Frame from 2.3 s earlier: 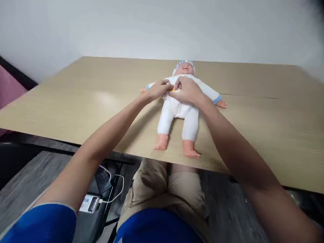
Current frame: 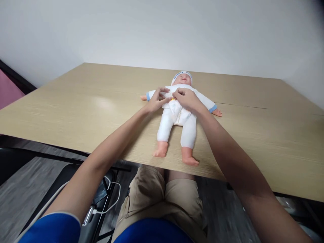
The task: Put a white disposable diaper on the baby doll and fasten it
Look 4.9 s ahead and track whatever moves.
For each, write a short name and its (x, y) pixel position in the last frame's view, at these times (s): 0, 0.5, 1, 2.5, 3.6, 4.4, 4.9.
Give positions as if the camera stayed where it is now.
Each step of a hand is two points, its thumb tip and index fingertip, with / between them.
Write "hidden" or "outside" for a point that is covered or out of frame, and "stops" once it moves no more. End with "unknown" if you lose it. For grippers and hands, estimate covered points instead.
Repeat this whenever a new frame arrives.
left hand: (172, 98)/(169, 92) (173, 98)/(165, 96) (160, 93)/(159, 98) (177, 98)/(176, 96) (176, 125)/(170, 122) (175, 124)/(171, 123) (174, 123)/(167, 114)
right hand: (174, 94)/(178, 99) (168, 92)/(169, 96) unknown

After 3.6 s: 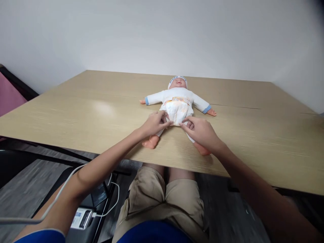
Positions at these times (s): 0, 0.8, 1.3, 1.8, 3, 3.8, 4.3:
baby doll in white outfit: (177, 105) (177, 105) (177, 105) (177, 105) (177, 105) (176, 109) (212, 154)
white disposable diaper: (177, 111) (178, 111) (176, 113) (176, 114) (176, 113) (177, 115) (230, 174)
left hand: (174, 124)/(168, 122) (173, 123)/(170, 123) (172, 123)/(165, 115) (173, 119)/(168, 120) (171, 118)/(167, 117) (161, 102)/(156, 95) (166, 151)/(157, 136)
right hand: (181, 125)/(183, 126) (179, 129)/(178, 123) (180, 124)/(182, 121) (180, 123)/(180, 121) (181, 120)/(183, 122) (192, 104)/(196, 100) (215, 124)/(210, 116)

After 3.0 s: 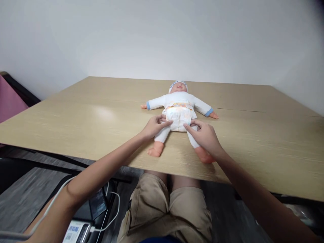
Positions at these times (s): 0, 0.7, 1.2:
baby doll in white outfit: (179, 112) (178, 113) (220, 161)
white disposable diaper: (179, 117) (179, 119) (241, 182)
left hand: (175, 122)/(170, 121) (163, 106)/(157, 99) (171, 158)/(160, 142)
right hand: (184, 124)/(186, 126) (195, 107)/(198, 104) (221, 128)/(214, 120)

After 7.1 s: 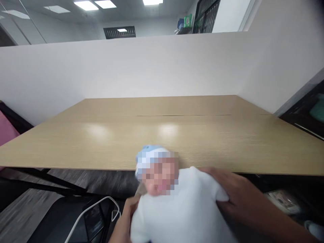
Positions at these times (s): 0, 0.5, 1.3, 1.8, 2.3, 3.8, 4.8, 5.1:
baby doll in white outfit: (182, 219) (190, 175) (172, 131) (167, 118) (167, 113) stops
white disposable diaper: hidden hidden hidden hidden hidden (192, 219) (174, 171) (174, 170)
left hand: (157, 222)/(150, 194) (158, 158)/(159, 145) (151, 123)/(146, 120) (148, 114)/(144, 109) (147, 113)/(144, 108) unknown
right hand: (213, 194)/(195, 179) (212, 156)/(211, 153) (193, 126)/(192, 120) (186, 114)/(187, 110) (187, 114)/(190, 107) (194, 198)/(190, 195) (190, 178)/(189, 168) (172, 168)/(165, 152)

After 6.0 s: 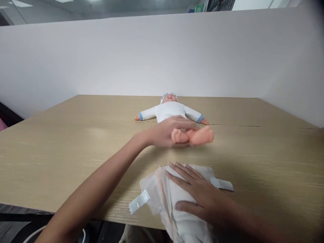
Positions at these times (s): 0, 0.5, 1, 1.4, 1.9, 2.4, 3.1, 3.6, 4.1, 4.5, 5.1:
baby doll in white outfit: (172, 117) (167, 114) (165, 115) (172, 121) (170, 120) (171, 130) stops
white disposable diaper: (181, 202) (179, 184) (176, 165) (174, 150) (174, 150) (173, 150) (173, 123) (172, 132) (174, 136) stops
left hand: (193, 146)/(201, 139) (194, 116)/(196, 107) (192, 124)/(195, 115) (174, 156)/(184, 141) (149, 157)/(166, 151) (163, 168)/(167, 148) (165, 105)/(164, 111) (161, 113)/(158, 121) (190, 125)/(185, 121) (190, 133)/(186, 120) (188, 133)/(184, 119)

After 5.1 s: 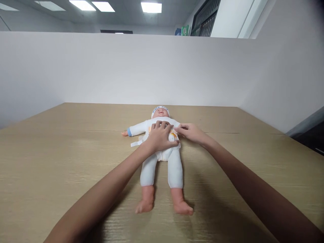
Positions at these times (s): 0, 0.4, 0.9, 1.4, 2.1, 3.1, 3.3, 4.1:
left hand: (178, 143)/(174, 129) (158, 135)/(158, 123) (139, 143)/(134, 145) (155, 130)/(150, 136) (154, 144)/(155, 131) (158, 159)/(158, 161) (158, 159)/(158, 161) (160, 158)/(156, 156)
right hand: (174, 128)/(179, 135) (171, 141)/(166, 132) (152, 133)/(156, 132) (150, 137)/(157, 135) (161, 141)/(159, 143) (170, 165)/(168, 161) (174, 163)/(168, 160) (169, 158)/(171, 158)

